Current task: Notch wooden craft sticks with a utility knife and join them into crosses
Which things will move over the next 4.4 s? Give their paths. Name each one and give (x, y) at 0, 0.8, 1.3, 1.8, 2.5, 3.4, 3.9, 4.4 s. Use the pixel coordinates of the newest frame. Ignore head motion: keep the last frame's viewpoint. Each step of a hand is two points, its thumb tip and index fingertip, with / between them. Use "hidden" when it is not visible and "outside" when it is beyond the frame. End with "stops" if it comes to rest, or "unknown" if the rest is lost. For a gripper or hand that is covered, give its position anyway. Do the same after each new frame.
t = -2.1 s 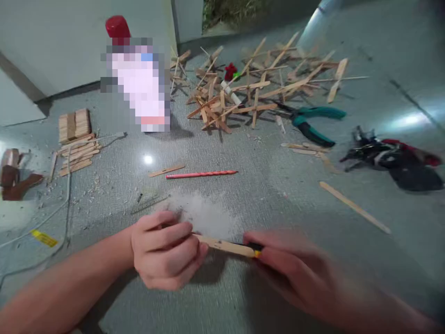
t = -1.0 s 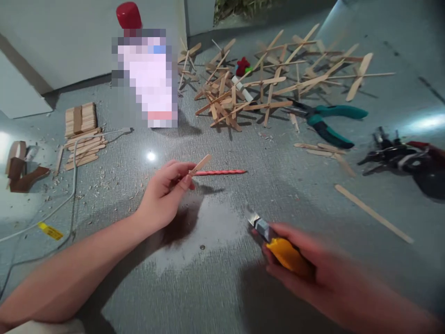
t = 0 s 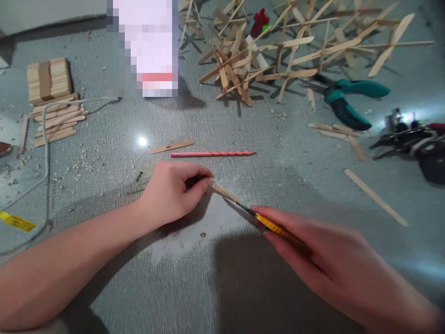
yellow and black utility knife: (277, 229) (265, 225) (263, 227) (263, 229) (265, 229) (257, 225) (258, 226) (262, 226)
wooden craft stick: (218, 189) (220, 189) (222, 191) (226, 192) (227, 192) (229, 192) (229, 191) (233, 190)
left hand: (207, 182)/(211, 184) (209, 183)/(214, 187) (210, 188)/(216, 193) (205, 194)/(220, 199) (208, 196)/(220, 198) (207, 198)/(221, 202) (206, 203)/(222, 203) (211, 207)/(220, 205)
right hand: (269, 233)/(249, 214) (267, 231)/(240, 207) (272, 239)/(246, 206) (280, 241)/(250, 212) (283, 240)/(254, 215) (277, 240)/(250, 212) (270, 239)/(249, 208) (279, 240)/(260, 202)

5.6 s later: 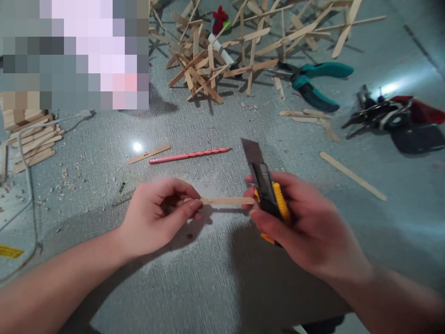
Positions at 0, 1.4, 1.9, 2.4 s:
yellow and black utility knife: (268, 199) (280, 201) (285, 202) (298, 201)
wooden craft stick: (220, 201) (222, 231) (221, 228) (219, 226)
right hand: (253, 208)/(250, 185) (243, 228)/(258, 197) (244, 228)/(257, 198) (241, 232)/(254, 202)

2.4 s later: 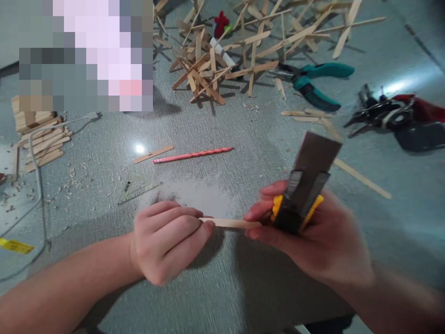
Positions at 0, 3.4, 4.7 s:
yellow and black utility knife: (300, 197) hidden (275, 242)
wooden craft stick: (222, 223) (214, 205) (213, 202)
left hand: (208, 230)/(209, 234) (205, 205)/(207, 200) (202, 202)/(204, 207)

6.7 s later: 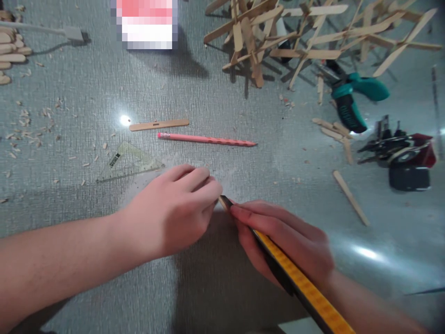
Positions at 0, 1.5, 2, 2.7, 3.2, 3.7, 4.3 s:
left hand: (208, 200)/(202, 203) (208, 204)/(202, 205) (208, 205)/(202, 205) (209, 203)/(200, 207) (208, 202)/(195, 211) (207, 203)/(202, 204) (209, 204)/(207, 201)

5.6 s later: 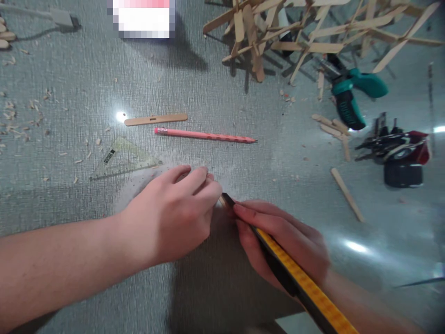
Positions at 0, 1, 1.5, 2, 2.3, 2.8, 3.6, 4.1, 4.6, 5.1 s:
yellow and black utility knife: (293, 274) (287, 281) (295, 275) (284, 274) (284, 277) (290, 278) (285, 279) (331, 268) (323, 268) (314, 268)
wooden craft stick: (222, 200) (222, 202) (223, 202) (223, 201) (223, 202) (223, 203) (223, 203) (221, 203) (218, 159) (215, 197)
left hand: (207, 204)/(202, 203) (207, 201)/(202, 202) (206, 204)/(202, 203) (208, 205)/(202, 205) (207, 203)/(203, 204) (209, 202)/(206, 199) (207, 201)/(201, 203) (210, 192)/(206, 192) (210, 186)/(217, 183) (209, 194)/(210, 193)
right hand: (242, 224)/(231, 213) (244, 227)/(230, 220) (243, 224)/(232, 213) (239, 223)/(227, 215) (242, 224)/(229, 218) (246, 229)/(234, 220) (241, 227)/(227, 221) (265, 218)/(264, 206) unknown

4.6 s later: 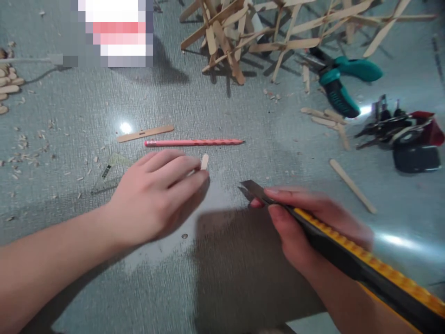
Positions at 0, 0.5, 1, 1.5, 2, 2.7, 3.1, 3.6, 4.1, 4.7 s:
yellow and black utility knife: (307, 264) (298, 265) (287, 263) (282, 262) (270, 268) (273, 264) (268, 270) (273, 266) (273, 268) (265, 268)
wooden craft stick: (204, 165) (207, 201) stops
left hand: (198, 192)/(206, 188) (199, 198)/(202, 197) (199, 203)/(196, 203) (193, 201)/(197, 199) (197, 200)/(188, 209) (199, 201)/(193, 205) (195, 199)/(187, 210) (200, 202)/(195, 204) stops

